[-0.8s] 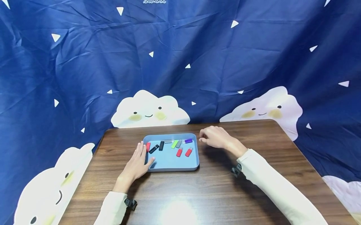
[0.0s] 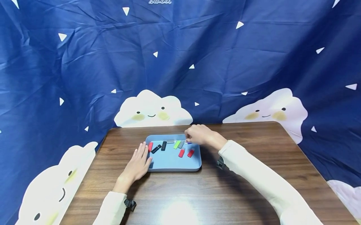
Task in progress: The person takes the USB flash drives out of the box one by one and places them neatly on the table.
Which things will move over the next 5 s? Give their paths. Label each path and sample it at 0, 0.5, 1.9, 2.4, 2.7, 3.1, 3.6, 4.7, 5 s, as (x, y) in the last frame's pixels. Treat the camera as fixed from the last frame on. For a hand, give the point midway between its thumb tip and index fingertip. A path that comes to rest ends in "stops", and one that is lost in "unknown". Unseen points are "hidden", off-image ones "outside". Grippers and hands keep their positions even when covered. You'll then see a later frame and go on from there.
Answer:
red USB flash drive: (182, 153) (182, 153) hidden (180, 151) (181, 150) (182, 146) (187, 143) (203, 137) (207, 136)
right hand: (191, 141) (188, 143) (185, 154) (185, 153) (184, 151) (186, 148) (190, 144) (206, 138) (211, 136)

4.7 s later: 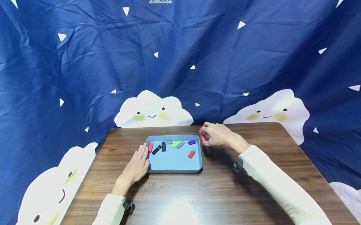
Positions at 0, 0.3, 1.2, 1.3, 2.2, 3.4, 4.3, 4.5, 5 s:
red USB flash drive: (204, 138) (208, 137) (217, 134) (217, 134) (214, 136) stops
right hand: (207, 139) (211, 137) (219, 133) (220, 133) (217, 136) (216, 137) (207, 134) (201, 135) (193, 136)

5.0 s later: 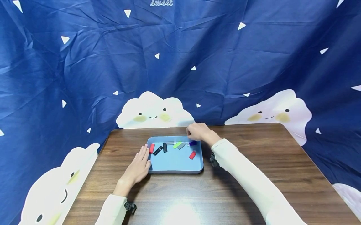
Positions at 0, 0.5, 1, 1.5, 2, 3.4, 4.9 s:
gray USB flash drive: (181, 146) (181, 146) (181, 146) hidden hidden (181, 144) (202, 139)
right hand: (194, 137) (191, 140) (186, 145) (185, 147) (185, 148) (186, 148) (205, 140)

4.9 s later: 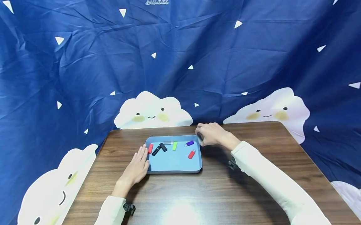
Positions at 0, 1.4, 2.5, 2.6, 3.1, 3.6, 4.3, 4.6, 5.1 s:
gray USB flash drive: (200, 139) (219, 135) (225, 136) stops
right hand: (203, 139) (223, 136) (228, 135) (228, 135) (228, 136) (227, 136) (226, 136) (226, 135) (221, 133)

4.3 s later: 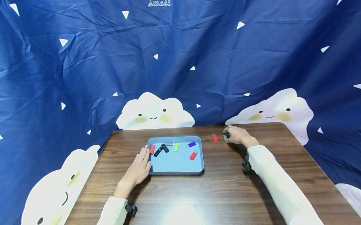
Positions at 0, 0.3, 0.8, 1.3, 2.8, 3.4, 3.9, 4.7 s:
right hand: (229, 137) (228, 136) (223, 134) (213, 133) (181, 138) (176, 141) (174, 145) (176, 147)

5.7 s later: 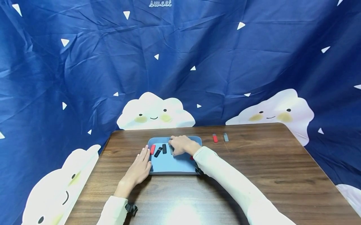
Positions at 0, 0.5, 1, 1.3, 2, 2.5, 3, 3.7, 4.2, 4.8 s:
silver USB flash drive: (171, 149) (171, 148) (172, 149) (174, 147) (182, 143) (189, 139) (198, 136) (208, 133) (216, 131) (224, 132)
right hand: (175, 149) (175, 150) (176, 149) (178, 148) (186, 144) (192, 140) (201, 136) (211, 133) (218, 131) (227, 132)

